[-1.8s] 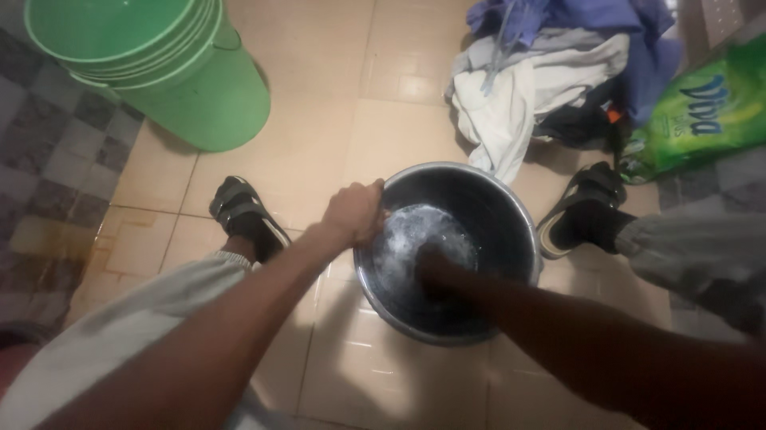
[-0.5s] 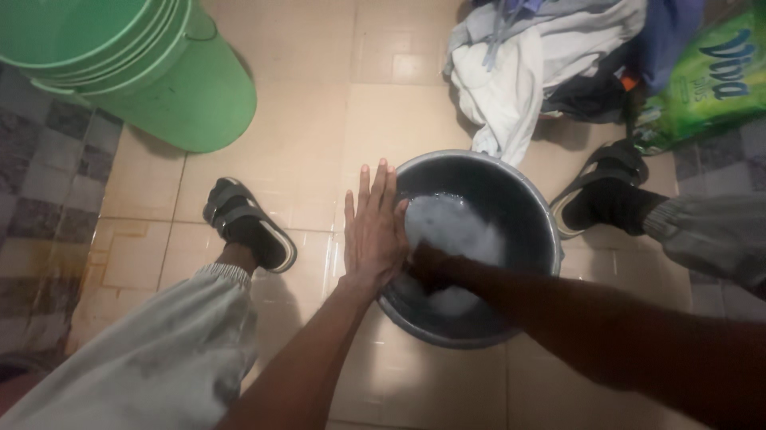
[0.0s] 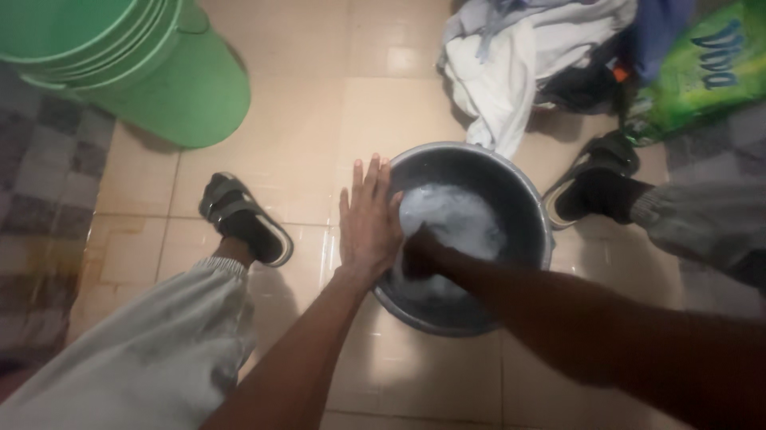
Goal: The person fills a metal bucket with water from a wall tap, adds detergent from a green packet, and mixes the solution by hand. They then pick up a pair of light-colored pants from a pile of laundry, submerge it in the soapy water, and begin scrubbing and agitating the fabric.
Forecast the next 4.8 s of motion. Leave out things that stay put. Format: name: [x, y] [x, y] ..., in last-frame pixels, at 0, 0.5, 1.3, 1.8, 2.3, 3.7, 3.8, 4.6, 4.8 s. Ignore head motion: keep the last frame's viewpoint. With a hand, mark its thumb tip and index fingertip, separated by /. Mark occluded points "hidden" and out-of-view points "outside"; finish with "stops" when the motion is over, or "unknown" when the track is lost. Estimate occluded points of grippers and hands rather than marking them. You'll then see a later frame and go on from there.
purple garment with white print: [656, 26] [656, 26] [656, 26] [656, 26] [656, 26] outside outside outside outside
left hand: [398, 197]/[385, 163] [399, 198]/[382, 164] [398, 198]/[384, 164] [395, 198]/[382, 165] [399, 195]/[386, 161] outside outside outside [432, 23]/[419, 12]
right hand: [401, 259]/[403, 259] [408, 252]/[410, 252] [401, 258]/[401, 258] [411, 262]/[407, 258] [418, 224]/[422, 222] [608, 34]/[605, 15] [604, 34]/[602, 13] [559, 46]/[558, 2] [564, 46]/[567, 6]

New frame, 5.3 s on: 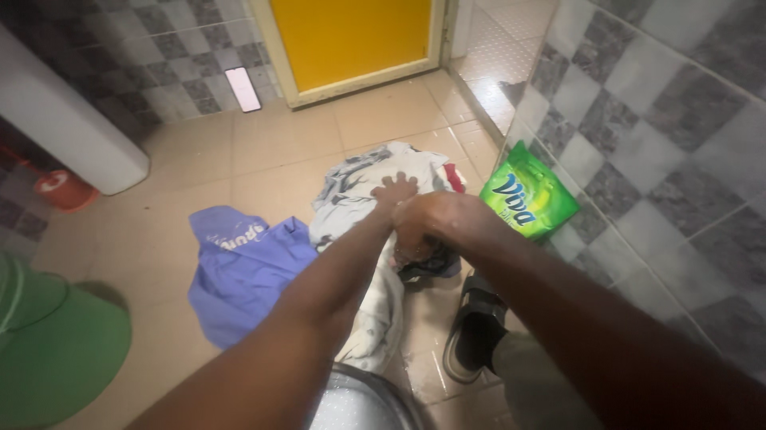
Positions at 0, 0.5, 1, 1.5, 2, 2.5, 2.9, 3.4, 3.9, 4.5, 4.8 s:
bunch of light grey and white clothes: [365, 201] [341, 205] [298, 245] [292, 280] stops
bunch of cream and grey clothes: hidden [428, 210] [428, 210] [421, 210] [367, 206] [310, 230] [295, 257] stops
black garment: hidden [414, 175] [414, 175] [414, 175] [414, 175] [414, 175] [414, 175] [432, 178] [308, 144] [318, 168] [337, 211]
left hand: [417, 197]/[409, 175] [285, 150]/[272, 141] [250, 216]/[233, 206] [393, 258]/[393, 232] [326, 209]/[314, 192] [312, 259]/[294, 246] [419, 246]/[412, 233] [347, 159]/[329, 162] [215, 34]/[211, 30] [310, 92]/[312, 96] [362, 228]/[364, 234]
right hand: [399, 266]/[415, 240] [383, 269]/[406, 246] [370, 281]/[397, 261] [408, 275]/[433, 256] [393, 284]/[416, 261] [374, 291]/[396, 266] [400, 293]/[412, 273] [398, 297]/[401, 283] [371, 308]/[380, 288] [374, 307]/[397, 290] [412, 283]/[430, 263]

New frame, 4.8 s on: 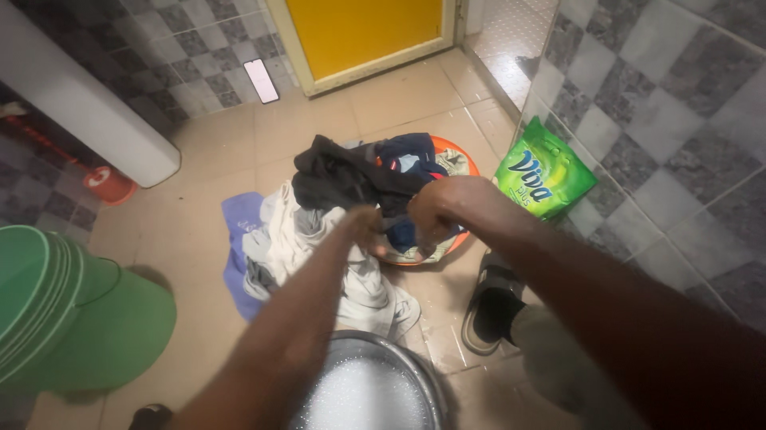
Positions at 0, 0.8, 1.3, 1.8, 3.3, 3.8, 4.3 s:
light khaki short pants: [419, 245] [402, 184] [481, 163] hidden hidden hidden hidden
left hand: [375, 210]/[378, 215] [379, 148]/[382, 150] outside unknown
right hand: [419, 262]/[438, 242] [429, 268]/[434, 229] [406, 236]/[412, 178] [374, 260]/[380, 202] outside outside/[277, 427] outside

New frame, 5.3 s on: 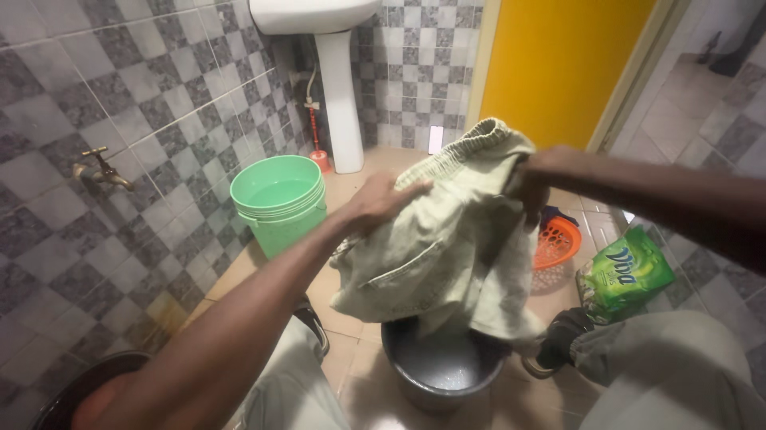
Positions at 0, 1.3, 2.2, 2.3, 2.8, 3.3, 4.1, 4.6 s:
light khaki short pants: [443, 239] [422, 242] [417, 206] [416, 205] [438, 201] [435, 209] [450, 280] [434, 274]
left hand: [428, 189]/[418, 201] [434, 147]/[427, 159] [435, 80]/[432, 87] [429, 82]/[427, 88] [483, 52]/[481, 67] [460, 87]/[458, 100] [473, 219]/[433, 147] [469, 185]/[457, 172]
right hand: [519, 226]/[520, 206] [460, 240]/[448, 225] [440, 310]/[442, 279] [454, 293]/[452, 263] [458, 310]/[449, 285] [476, 277]/[495, 258] [470, 153]/[473, 140] [490, 187]/[482, 201]

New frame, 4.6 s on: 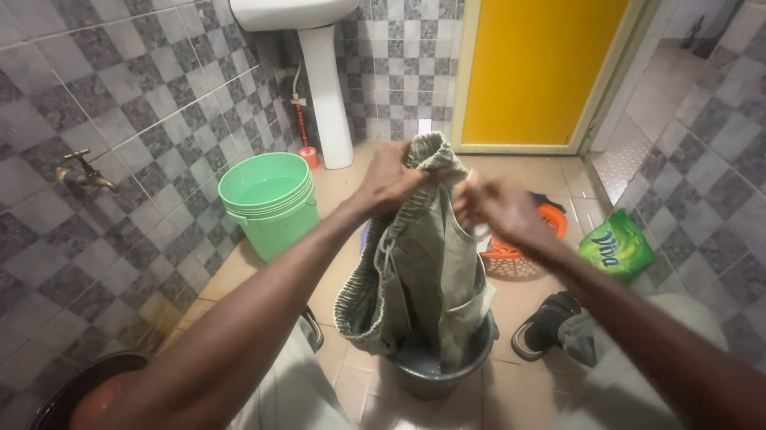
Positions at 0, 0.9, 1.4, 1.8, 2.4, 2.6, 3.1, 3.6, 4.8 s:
light khaki short pants: [419, 263] [427, 279] [430, 269] [413, 256] [417, 297] [419, 295] [406, 285] [398, 290] [403, 300]
left hand: [449, 174]/[438, 162] [452, 202]/[460, 181] [429, 193]/[437, 173] [409, 165]/[391, 141] [444, 236]/[415, 251] [423, 263]/[404, 241] [380, 236]/[383, 234] [416, 238]/[395, 228] [399, 221]/[389, 220]
right hand: [469, 175]/[463, 190] [441, 260]/[436, 263] [440, 263]/[432, 270] [433, 267]/[440, 275] [432, 234]/[427, 247] [439, 216]/[426, 236] [413, 274]/[412, 258] [411, 260]/[409, 252] [429, 257]/[421, 277]

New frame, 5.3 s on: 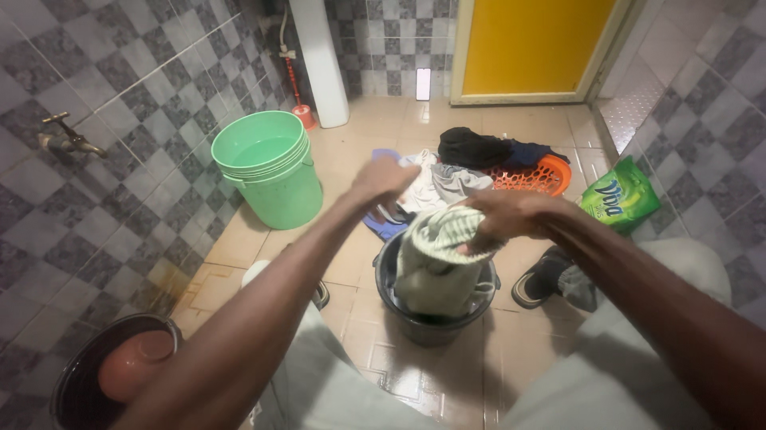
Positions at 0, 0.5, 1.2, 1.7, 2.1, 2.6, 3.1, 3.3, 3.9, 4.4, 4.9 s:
light khaki short pants: [437, 263] [437, 248] [433, 270] [433, 294] [425, 287] [435, 290] [437, 300] [433, 290] [435, 313] [414, 288] [414, 288]
left hand: [422, 176]/[406, 191] [366, 200]/[366, 199] [396, 261]/[376, 249] [386, 245]/[379, 248] [386, 253]/[379, 254] [385, 250]/[377, 249] [388, 253]/[380, 253] [388, 253]/[380, 256] [390, 256]/[378, 252] [353, 234]/[335, 237] [122, 342]/[104, 358]
right hand: [464, 252]/[454, 234] [492, 218]/[488, 221] [427, 314]/[416, 274] [438, 321]/[422, 307] [418, 274]/[422, 279] [406, 312]/[415, 300] [411, 298]/[419, 291] [409, 312]/[416, 303] [425, 314]/[431, 305] [398, 241]/[402, 224] [254, 220]/[257, 201]

